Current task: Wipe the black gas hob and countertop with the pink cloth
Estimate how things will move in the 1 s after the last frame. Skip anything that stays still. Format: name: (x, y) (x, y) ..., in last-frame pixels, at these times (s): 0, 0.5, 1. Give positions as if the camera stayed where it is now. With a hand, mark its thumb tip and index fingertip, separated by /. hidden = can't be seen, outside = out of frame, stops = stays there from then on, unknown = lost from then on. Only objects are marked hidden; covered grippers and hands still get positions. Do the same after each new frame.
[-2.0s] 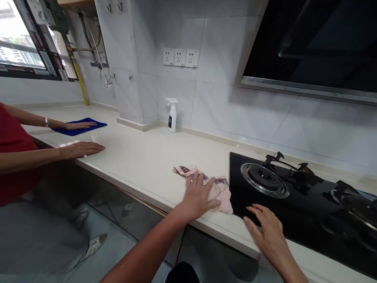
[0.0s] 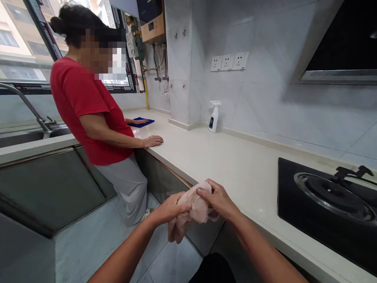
left hand: (193, 204)/(192, 204) (186, 214)/(187, 214) (166, 193)/(166, 193)
right hand: (196, 191)/(200, 194) (193, 178)/(196, 181) (221, 181)/(225, 185)

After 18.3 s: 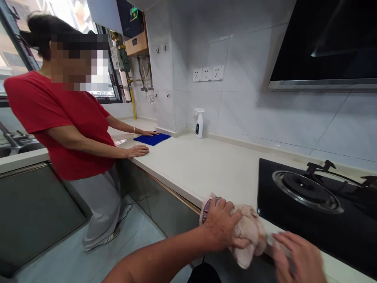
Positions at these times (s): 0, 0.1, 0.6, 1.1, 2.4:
pink cloth with purple band: (239, 228) (237, 222) (232, 226) (210, 213) outside
left hand: (245, 240)/(236, 215) (248, 237)/(243, 219) (198, 173)/(199, 170) (184, 165)/(184, 168) (183, 165)/(182, 165)

